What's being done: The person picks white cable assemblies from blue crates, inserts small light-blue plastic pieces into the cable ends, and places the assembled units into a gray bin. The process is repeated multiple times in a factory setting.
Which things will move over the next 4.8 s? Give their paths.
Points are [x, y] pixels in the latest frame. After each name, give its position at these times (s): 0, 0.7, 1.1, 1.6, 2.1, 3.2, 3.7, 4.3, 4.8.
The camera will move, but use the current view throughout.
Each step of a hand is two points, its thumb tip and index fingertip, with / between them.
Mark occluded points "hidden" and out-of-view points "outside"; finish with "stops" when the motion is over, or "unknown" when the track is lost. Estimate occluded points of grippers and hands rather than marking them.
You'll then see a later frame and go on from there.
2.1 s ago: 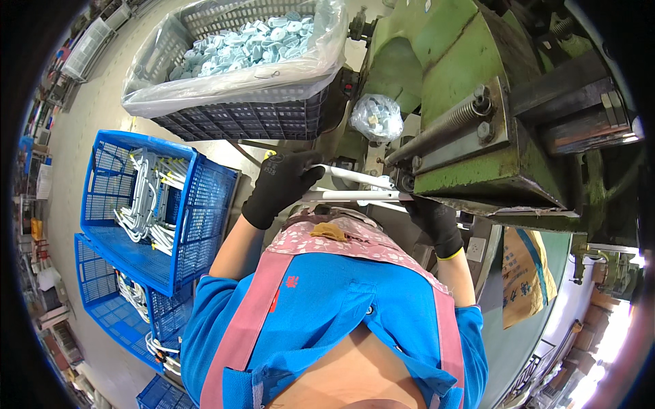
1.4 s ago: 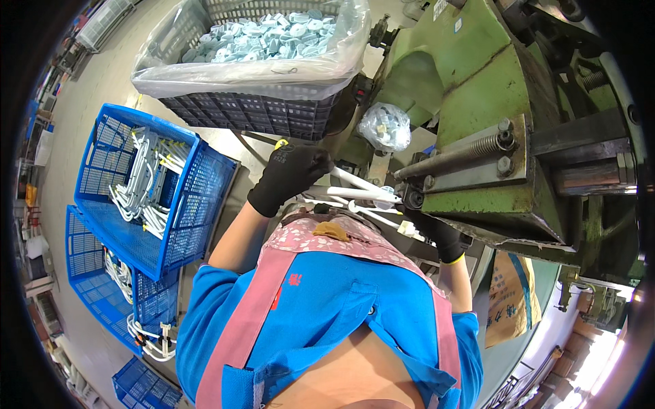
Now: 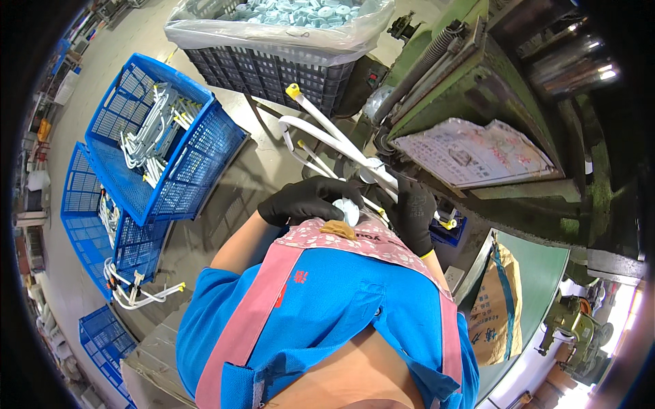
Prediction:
white tubular folding frame with yellow end caps: [363, 174] [366, 175] [373, 182] [382, 178] [367, 176] [360, 169] [358, 170] [349, 204] [356, 256]
small light-blue plastic cap: [347, 212] [359, 239] [362, 170] [371, 169] [364, 169] [378, 172] [377, 175] [380, 224] [373, 259]
left hand: [346, 219]/[362, 205] [357, 251]/[380, 232] [371, 189]/[369, 154] [382, 181]/[380, 148] [332, 156]/[336, 132] [326, 135]/[338, 124] [320, 159]/[331, 144] [282, 236]/[288, 231] [287, 268]/[288, 261]
right hand: [379, 191]/[392, 172] [374, 193]/[390, 173] [376, 190]/[387, 172] [378, 192]/[386, 175] [376, 193]/[391, 174] [392, 190]/[399, 182] [390, 189]/[400, 189] [391, 236]/[397, 227] [376, 274]/[390, 267]

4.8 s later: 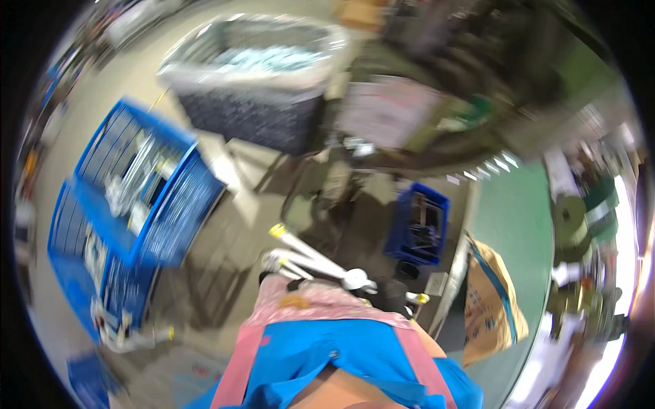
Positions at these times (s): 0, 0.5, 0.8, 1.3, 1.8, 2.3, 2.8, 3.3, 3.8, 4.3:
white tubular folding frame with yellow end caps: [338, 276] [326, 266] [317, 268] [307, 267] [290, 275] [176, 256] [130, 399] outside outside outside
small light-blue plastic cap: [355, 279] [347, 275] [341, 281] [320, 281] [300, 297] [215, 322] outside hidden hidden hidden
left hand: [273, 302]/[274, 296] [284, 274]/[284, 269] [273, 272]/[274, 267] [302, 286]/[306, 273] [277, 307]/[281, 299] [192, 350]/[188, 346] outside outside [120, 393]/[132, 406] [131, 397]/outside
right hand: [360, 293]/[373, 285] [360, 293]/[365, 281] [355, 293]/[360, 285] [343, 287]/[345, 280] [389, 273]/[389, 273] [260, 259]/[260, 258] [95, 364]/[96, 362] [109, 379]/[107, 376] [118, 327]/[112, 323] [117, 326]/[117, 322]

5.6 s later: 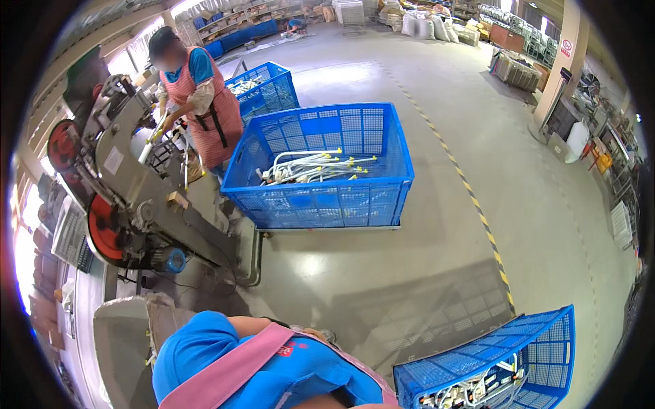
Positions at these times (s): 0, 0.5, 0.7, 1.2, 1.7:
left hand: [324, 333]/[324, 328] [402, 270]/[401, 269] [428, 237]/[426, 237] [445, 152]/[443, 155] [417, 87]/[418, 89]
right hand: [406, 363]/[409, 367] [452, 227]/[453, 232] [459, 179]/[460, 184] [457, 106]/[457, 112] [418, 79]/[416, 79]

